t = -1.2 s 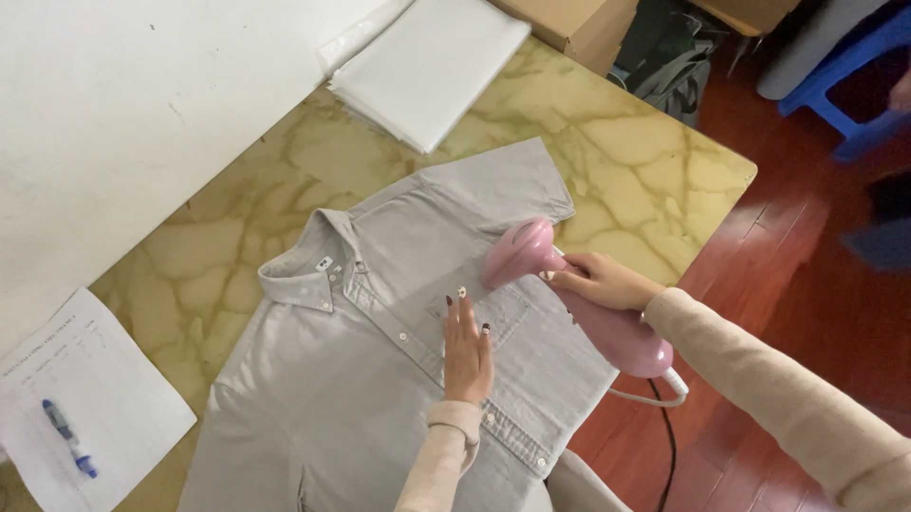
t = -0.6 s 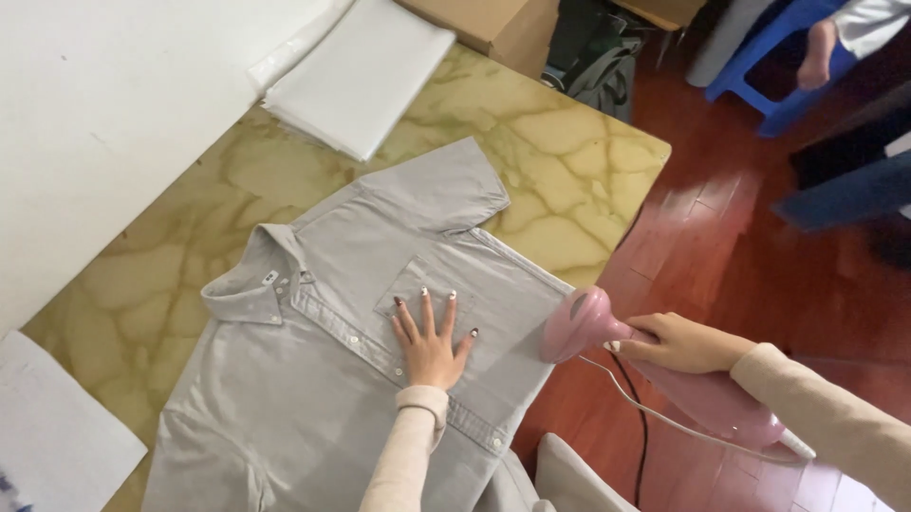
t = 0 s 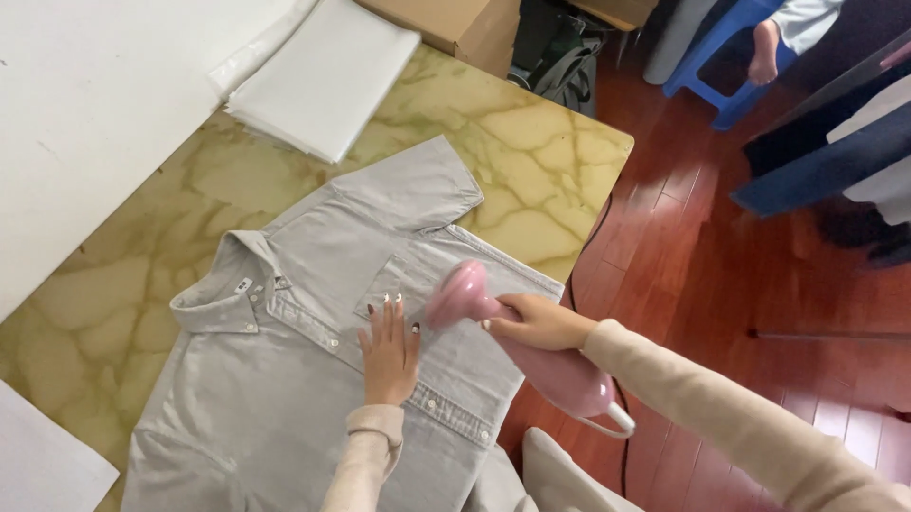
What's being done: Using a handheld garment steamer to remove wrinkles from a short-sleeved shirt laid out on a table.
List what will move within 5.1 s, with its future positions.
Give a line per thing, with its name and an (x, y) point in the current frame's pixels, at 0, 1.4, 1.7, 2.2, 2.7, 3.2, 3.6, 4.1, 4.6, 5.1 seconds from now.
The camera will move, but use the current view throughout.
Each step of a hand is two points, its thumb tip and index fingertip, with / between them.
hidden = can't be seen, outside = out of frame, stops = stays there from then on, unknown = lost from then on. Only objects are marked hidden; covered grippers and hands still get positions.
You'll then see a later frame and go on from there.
pink handheld garment steamer: (530, 341) (504, 380) (601, 431) (689, 489) outside outside (298, 460) (236, 425) (276, 443) (175, 411)
left hand: (417, 330)/(401, 301) (396, 361)/(402, 328) (428, 370)/(412, 331) (511, 446)/(498, 408) outside outside/(224, 484) (227, 479)/(205, 449) (229, 481)/(202, 452) (193, 470)/(154, 451) (183, 471)/(146, 451)
right hand: (486, 328)/(489, 319) (454, 370)/(470, 371) (552, 409)/(570, 423) (629, 441)/(655, 466) outside outside/(346, 462) (226, 473)/(273, 406) (166, 439)/(212, 384) (222, 458)/(243, 409) (119, 428)/(144, 384)

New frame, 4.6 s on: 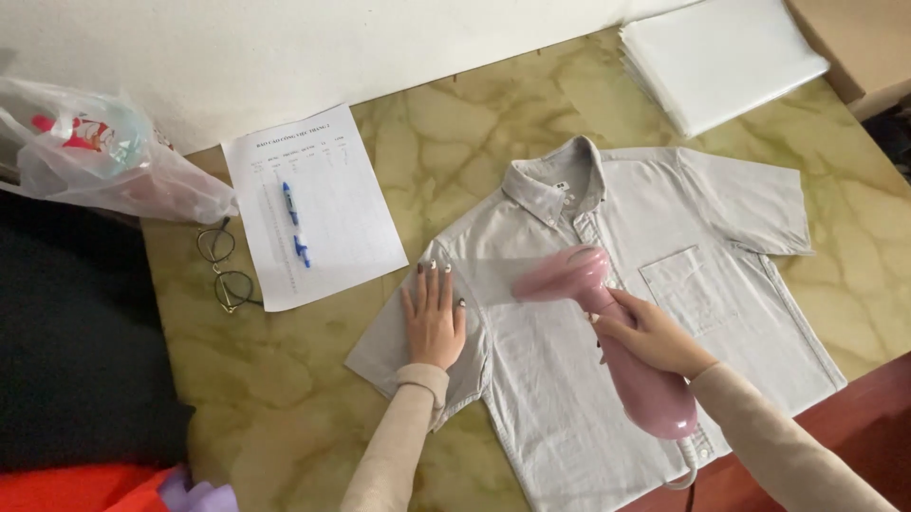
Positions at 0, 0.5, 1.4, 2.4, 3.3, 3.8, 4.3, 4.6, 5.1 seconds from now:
pink handheld garment steamer: (626, 344) (547, 261) (561, 313) (563, 326) (598, 342) (543, 270) (582, 326) (568, 327) (525, 280)
right hand: (585, 325)/(587, 296) (509, 245)/(517, 222) (529, 292)/(530, 270) (528, 301)/(535, 279) (561, 324)/(556, 294) (507, 249)/(518, 231) (540, 306)/(538, 281) (536, 310)/(535, 283) (489, 261)/(496, 238)

